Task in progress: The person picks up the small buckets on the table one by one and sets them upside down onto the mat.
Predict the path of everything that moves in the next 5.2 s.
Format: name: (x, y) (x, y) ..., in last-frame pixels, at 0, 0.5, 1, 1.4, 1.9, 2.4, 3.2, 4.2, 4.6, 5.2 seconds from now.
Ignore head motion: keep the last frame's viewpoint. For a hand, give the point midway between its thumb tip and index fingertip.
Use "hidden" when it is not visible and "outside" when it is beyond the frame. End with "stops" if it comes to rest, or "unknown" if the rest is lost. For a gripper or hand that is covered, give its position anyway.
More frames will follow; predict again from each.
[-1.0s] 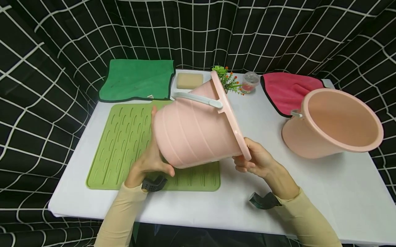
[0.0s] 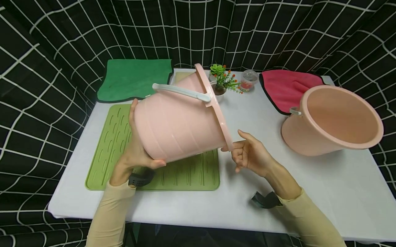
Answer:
small pink plastic bucket: (181, 119) (154, 117) (131, 118) (122, 120) (109, 124) (98, 128) (112, 132) (124, 129) (126, 128) (118, 128)
left hand: (153, 129) (129, 128) (108, 130) (95, 130) (81, 131) (71, 133) (95, 131) (122, 125) (125, 121) (122, 126)
right hand: (235, 141) (254, 135) (270, 132) (275, 133) (280, 134) (280, 134) (279, 137) (277, 138) (278, 138) (296, 134)

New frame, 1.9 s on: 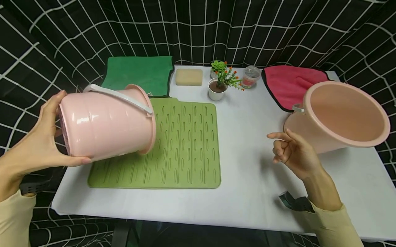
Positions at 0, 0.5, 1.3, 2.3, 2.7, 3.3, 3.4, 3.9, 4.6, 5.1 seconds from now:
small pink plastic bucket: (108, 123) (97, 128) (110, 131) (122, 129) (124, 128) (113, 129) stops
left hand: (81, 130) (71, 132) (95, 130) (122, 124) (125, 120) (122, 125) (121, 127) (123, 135) (133, 138) (139, 141)
right hand: (282, 132) (282, 132) (281, 135) (279, 136) (280, 137) (298, 132) (302, 133) (331, 139) (362, 139) (357, 143)

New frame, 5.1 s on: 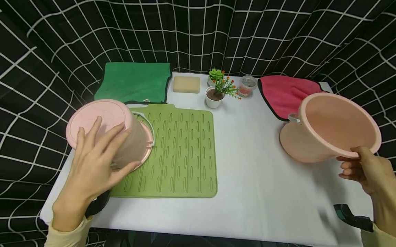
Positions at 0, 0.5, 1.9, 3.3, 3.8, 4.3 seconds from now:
small pink plastic bucket: (330, 128) (327, 127) (279, 123) (232, 127) (223, 127) (216, 127)
left hand: (137, 147) (141, 147) (173, 146) (192, 133) (189, 129) (184, 139)
right hand: (350, 151) (349, 150) (314, 148) (269, 152) (263, 149) (257, 154)

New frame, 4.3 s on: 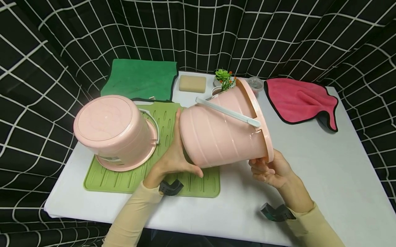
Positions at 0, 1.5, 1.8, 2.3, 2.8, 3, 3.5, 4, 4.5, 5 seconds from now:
small pink plastic bucket: (225, 127) (214, 123) (204, 117) (196, 119) (191, 127) (190, 131) (189, 138) (185, 140) stops
left hand: (191, 137) (189, 131) (182, 128) (180, 129) (183, 135) (184, 137) (185, 142) (185, 139) (193, 132) (205, 129)
right hand: (264, 156) (254, 148) (264, 144) (274, 143) stops

